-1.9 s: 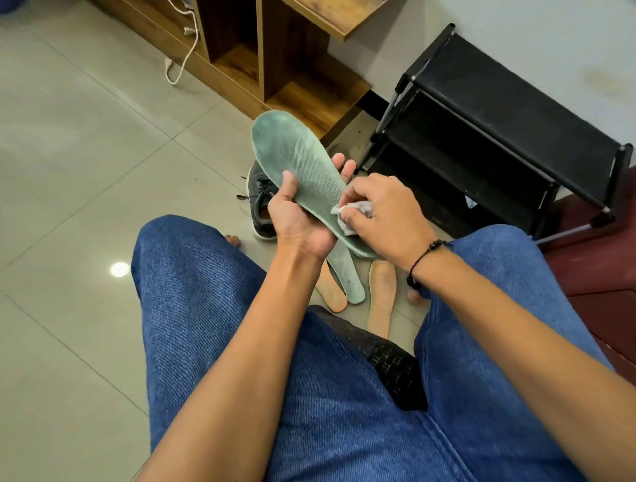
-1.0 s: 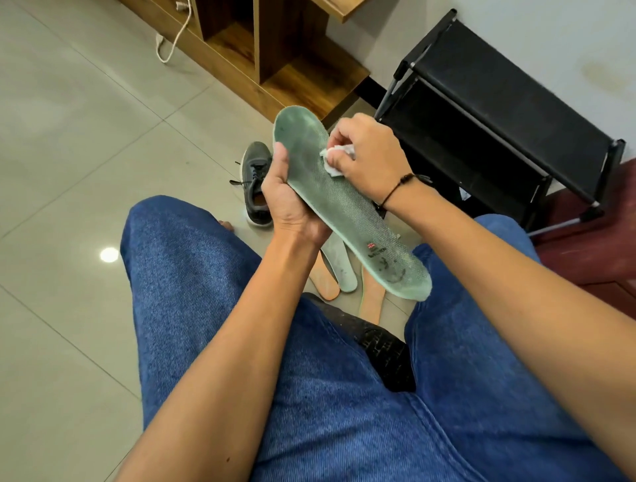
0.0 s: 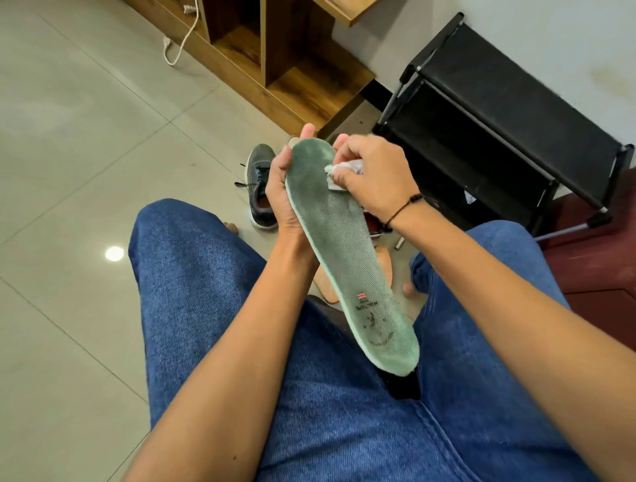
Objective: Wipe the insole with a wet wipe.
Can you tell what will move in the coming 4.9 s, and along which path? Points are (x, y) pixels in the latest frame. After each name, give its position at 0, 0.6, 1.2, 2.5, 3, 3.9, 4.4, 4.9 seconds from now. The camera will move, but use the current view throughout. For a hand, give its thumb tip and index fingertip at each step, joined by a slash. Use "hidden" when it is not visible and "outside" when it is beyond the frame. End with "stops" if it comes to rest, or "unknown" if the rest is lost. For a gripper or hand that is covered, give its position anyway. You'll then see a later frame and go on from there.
darker green insole: (346, 253) (351, 249) (363, 240) (331, 176) (333, 161) (310, 140) (333, 144) (346, 159)
white wet wipe: (341, 174) (313, 148) (340, 144) (347, 178) (373, 183) (350, 208) (349, 197) (354, 194)
left hand: (301, 143)/(324, 133) (306, 146)/(332, 143) (315, 139)/(345, 139) (272, 132)/(342, 132) (324, 123)/(376, 140) (298, 136)/(349, 143) (313, 150)/(365, 155) (325, 162)/(369, 165)
right hand: (329, 170)/(333, 168) (312, 136)/(316, 136) (341, 134)/(343, 134) (339, 176)/(343, 179) (359, 178)/(365, 181) (340, 201)/(340, 203) (347, 190)/(344, 192) (349, 186)/(350, 191)

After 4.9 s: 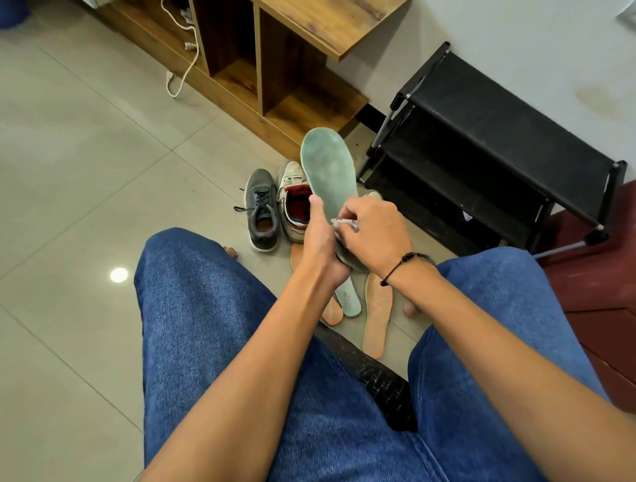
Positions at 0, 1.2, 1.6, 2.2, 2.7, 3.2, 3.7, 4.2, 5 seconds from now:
darker green insole: (335, 191) (340, 235) (347, 247) (301, 255) (296, 282) (272, 290) (250, 279) (255, 274) (254, 269)
white wet wipe: (344, 225) (340, 217) (331, 182) (330, 271) (311, 288) (293, 297) (280, 294) (296, 286) (342, 281)
left hand: (315, 194)/(357, 196) (288, 176)/(353, 179) (303, 178)/(358, 183) (257, 216)/(288, 224) (279, 292)/(286, 289) (264, 308)/(265, 304) (247, 300)/(246, 297) (260, 296)/(258, 294) (325, 278)/(327, 273)
right hand: (339, 218)/(340, 221) (335, 217)/(332, 216) (324, 172)/(327, 172) (328, 271)/(330, 267) (312, 287)/(312, 282) (292, 296)/(292, 293) (280, 293)/(280, 287) (299, 286)/(298, 281) (341, 279)/(343, 278)

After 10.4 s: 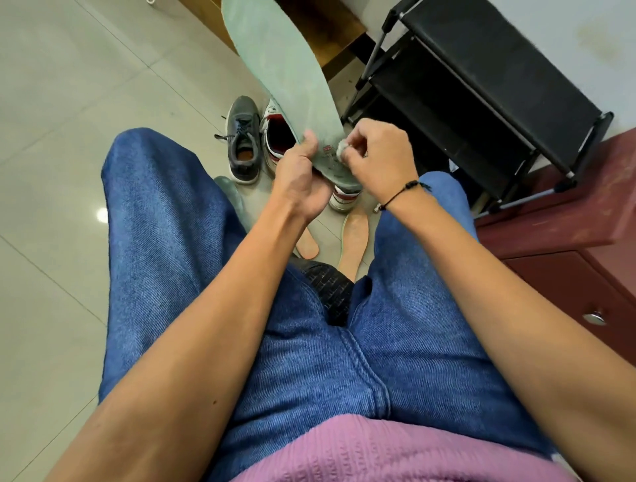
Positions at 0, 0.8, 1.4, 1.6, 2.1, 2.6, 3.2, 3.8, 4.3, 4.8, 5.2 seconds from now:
pale green insole: (298, 89) (301, 91) (311, 99) (325, 101) (324, 110) (330, 113) (330, 111) (331, 118) (329, 121) (335, 117) (306, 122)
white wet wipe: (343, 150) (340, 139) (330, 144) (340, 128) (321, 144) (323, 153) (313, 156) (325, 150) (333, 122) (339, 124) (310, 157)
left hand: (310, 135)/(339, 129) (325, 141)/(347, 133) (337, 184)/(359, 144) (340, 188)/(365, 146) (331, 180)/(356, 148) (317, 112)/(354, 120) (305, 123)/(347, 127) (303, 125)/(349, 129) (308, 124)/(350, 133) (313, 125)/(353, 135) (302, 119)/(331, 120)
right hand: (339, 146)/(344, 148) (337, 140)/(344, 141) (328, 143)/(331, 140) (335, 121)/(339, 121) (325, 145)/(322, 139) (316, 147)/(317, 143) (311, 150)/(307, 146) (328, 149)/(328, 152) (336, 116)/(336, 122) (347, 116)/(342, 119) (316, 163)/(315, 166)

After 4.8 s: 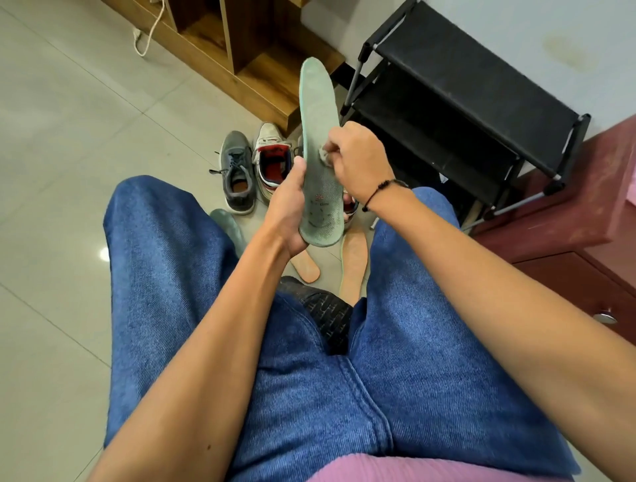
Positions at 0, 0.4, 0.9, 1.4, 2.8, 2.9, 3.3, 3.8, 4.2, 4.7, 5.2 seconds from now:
pale green insole: (320, 151) (293, 158) (276, 151) (280, 154) (301, 152) (308, 153) (289, 161) (276, 158) (284, 166) (287, 168) (292, 173)
white wet wipe: (325, 156) (300, 191) (314, 163) (300, 172) (305, 163) (322, 143) (294, 163) (299, 149) (294, 155) (275, 164) (294, 149)
left hand: (300, 160)/(339, 166) (289, 156)/(316, 154) (257, 136)/(320, 152) (263, 141)/(322, 150) (265, 143)/(329, 149) (276, 143)/(342, 156) (273, 145)/(304, 135) (276, 147)/(306, 138) (283, 150)/(311, 151) (281, 150)/(300, 155) (283, 143)/(318, 150)
right hand: (331, 148)/(328, 151) (306, 196)/(305, 198) (318, 163)/(326, 156) (299, 183)/(307, 184) (311, 166)/(305, 155) (329, 139)/(324, 133) (305, 165)/(291, 158) (306, 153)/(300, 143) (299, 154)/(297, 148) (281, 168)/(288, 169) (291, 154)/(298, 160)

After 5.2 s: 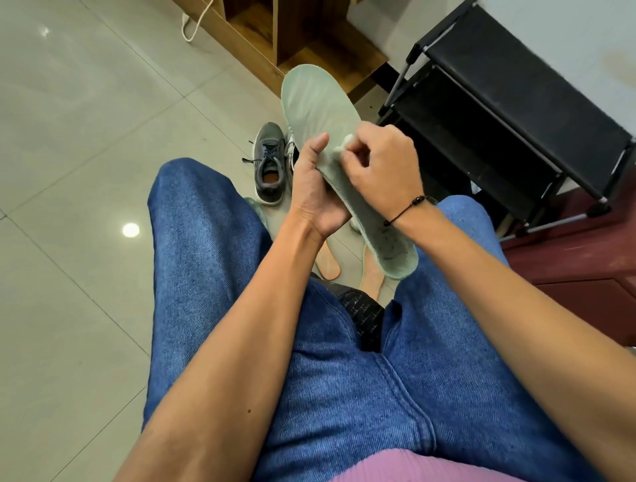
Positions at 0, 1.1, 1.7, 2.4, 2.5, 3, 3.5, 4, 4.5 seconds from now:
pale green insole: (341, 169) (343, 179) (350, 178) (355, 184) (355, 188) (354, 184) (352, 182) (344, 175) (352, 176)
white wet wipe: (346, 145) (325, 186) (327, 183) (333, 159) (335, 137) (354, 135) (346, 155) (342, 157) (358, 138)
left hand: (336, 138)/(370, 148) (291, 123)/(361, 138) (310, 125)/(366, 136) (318, 123)/(370, 134) (318, 125)/(372, 136) (315, 121)/(374, 131) (314, 119)/(370, 130) (304, 116)/(361, 123) (313, 115)/(377, 127)
right hand: (342, 150)/(349, 156) (338, 190)/(323, 177) (337, 184)/(322, 171) (341, 161)/(329, 153) (343, 139)/(332, 127) (361, 144)/(354, 144) (350, 160)/(349, 145) (351, 158)/(353, 157) (362, 144)/(362, 136)

